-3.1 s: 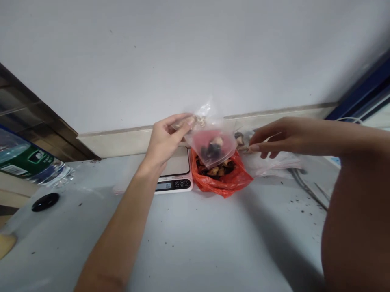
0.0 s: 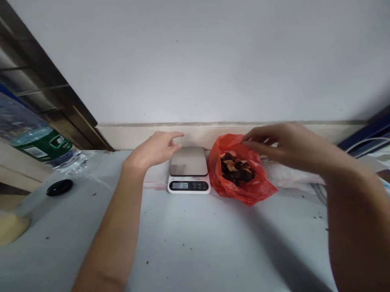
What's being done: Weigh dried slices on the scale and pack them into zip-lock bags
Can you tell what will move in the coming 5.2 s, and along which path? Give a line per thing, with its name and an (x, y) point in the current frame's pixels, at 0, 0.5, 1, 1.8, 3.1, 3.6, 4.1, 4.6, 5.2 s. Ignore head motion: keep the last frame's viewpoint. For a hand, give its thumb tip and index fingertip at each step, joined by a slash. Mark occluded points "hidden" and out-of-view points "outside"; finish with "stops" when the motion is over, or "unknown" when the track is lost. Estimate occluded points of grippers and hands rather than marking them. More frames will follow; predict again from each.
clear zip-lock bag: (289, 170) (304, 157) (321, 142) (205, 152) (201, 149) (210, 134) (230, 139) (243, 134) (239, 121)
left hand: (179, 144)/(183, 135) (254, 205)/(254, 188) (265, 151)/(260, 126) (186, 139)/(181, 118) (194, 146)/(197, 150) (193, 116)/(192, 109) (232, 119)/(227, 119) (258, 122)/(258, 107) (224, 127)/(224, 111)

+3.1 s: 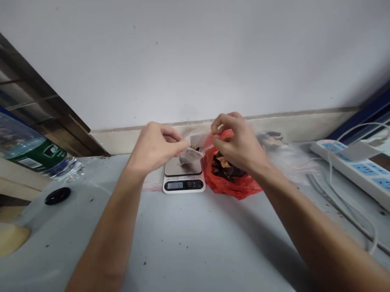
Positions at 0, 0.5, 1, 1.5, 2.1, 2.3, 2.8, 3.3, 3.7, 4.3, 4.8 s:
clear zip-lock bag: (195, 148) (205, 133) (230, 135) (247, 129) (240, 116) (231, 132) (195, 130) (142, 170) (147, 169) (147, 173) (147, 175)
left hand: (183, 146)/(186, 150) (179, 116)/(179, 109) (218, 117)/(214, 117) (241, 118)/(240, 103) (210, 125)/(209, 109) (213, 120)/(205, 119) (168, 123)/(166, 126) (137, 147)/(138, 162) (144, 168)/(143, 157) (163, 173)/(162, 156) (162, 171)/(162, 154)
right hand: (211, 140)/(213, 139) (206, 153)/(202, 111) (260, 152)/(258, 148) (246, 147)/(257, 148) (248, 139)/(256, 135) (244, 147)/(247, 143) (213, 133)/(223, 132) (142, 181)/(146, 185) (154, 186)/(147, 190) (155, 193)/(150, 195) (162, 192)/(159, 197)

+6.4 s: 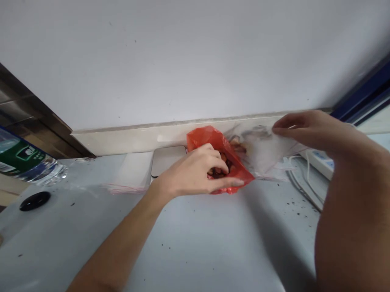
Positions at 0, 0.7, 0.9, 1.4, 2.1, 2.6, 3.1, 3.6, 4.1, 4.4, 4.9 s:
clear zip-lock bag: (268, 146) (250, 144) (214, 145) (170, 157) (168, 166) (183, 157) (210, 130) (220, 134) (194, 123) (165, 131) (124, 171)
left hand: (240, 183)/(218, 188) (211, 127)/(207, 111) (199, 128)/(189, 113) (178, 148)/(169, 147) (174, 160)/(174, 171) (180, 148)/(181, 157) (179, 118)/(174, 107) (211, 115)/(215, 116) (170, 109)/(169, 113) (145, 125)/(143, 133) (124, 163)/(121, 161)
right hand: (275, 131)/(272, 136) (251, 103)/(267, 105) (214, 119)/(230, 122) (179, 155)/(202, 157) (174, 159)/(192, 160) (191, 157)/(190, 159) (219, 149)/(209, 129) (233, 153)/(229, 142) (213, 133)/(219, 134) (191, 128)/(190, 124) (126, 189)/(125, 192)

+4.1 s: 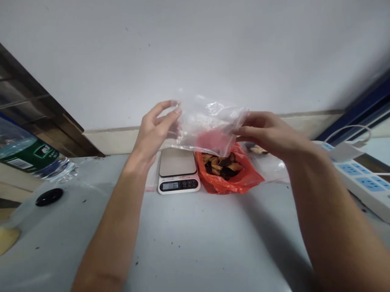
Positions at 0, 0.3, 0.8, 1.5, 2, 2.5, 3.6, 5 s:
clear zip-lock bag: (208, 124) (177, 132) (132, 170) (135, 174) (144, 175) stops
clear zip-lock bag: (268, 164) (268, 164) (268, 164) (268, 164) (268, 164) (268, 164) (272, 157) (186, 160)
red plastic bag of dried slices: (225, 166) (225, 166) (225, 166) (225, 166) (225, 166) (225, 166) (226, 158) (222, 165)
left hand: (182, 110)/(181, 114) (156, 125)/(153, 133) (133, 162)/(129, 161) (145, 174)/(157, 160) (158, 159)/(159, 154) (178, 143)/(180, 147) (236, 184)/(212, 189) (195, 152)/(190, 159)
right hand: (224, 134)/(229, 135) (202, 129)/(200, 125) (135, 187)/(134, 190) (143, 194)/(141, 194) (168, 191)/(162, 196) (230, 161)/(232, 166) (258, 145)/(257, 139) (188, 156)/(207, 159)

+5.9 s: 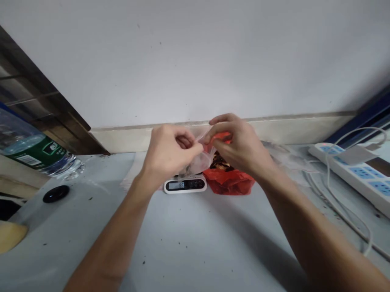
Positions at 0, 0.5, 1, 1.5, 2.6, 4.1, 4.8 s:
clear zip-lock bag: (196, 156) (218, 125) (229, 131) (251, 115) (161, 145) (143, 169) (143, 169)
red plastic bag of dried slices: (229, 166) (229, 166) (229, 166) (229, 166) (229, 166) hidden (234, 157)
left hand: (195, 145)/(195, 152) (179, 114)/(175, 107) (203, 117)/(203, 113) (230, 116)/(222, 96) (141, 125)/(138, 122) (207, 143)/(212, 141) (209, 153)/(203, 157)
right hand: (212, 144)/(210, 146) (221, 147)/(215, 103) unknown

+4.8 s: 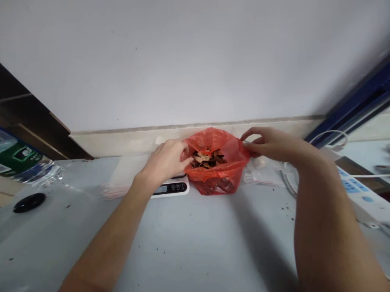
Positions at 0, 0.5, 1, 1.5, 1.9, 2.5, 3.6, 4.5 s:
clear zip-lock bag: (265, 166) (268, 144) (180, 128) (157, 161) (156, 164) (156, 164) (168, 159) (203, 133)
red plastic bag of dried slices: (215, 161) (213, 160) (213, 168) stops
left hand: (190, 157)/(183, 162) (230, 197)/(216, 200) (182, 122)/(172, 126) (174, 146)/(169, 145) (172, 160)/(173, 173) (174, 166)/(180, 170) (176, 143)/(178, 144) (192, 120)/(200, 112)
right hand: (244, 145)/(242, 143) (270, 138)/(272, 138) unknown

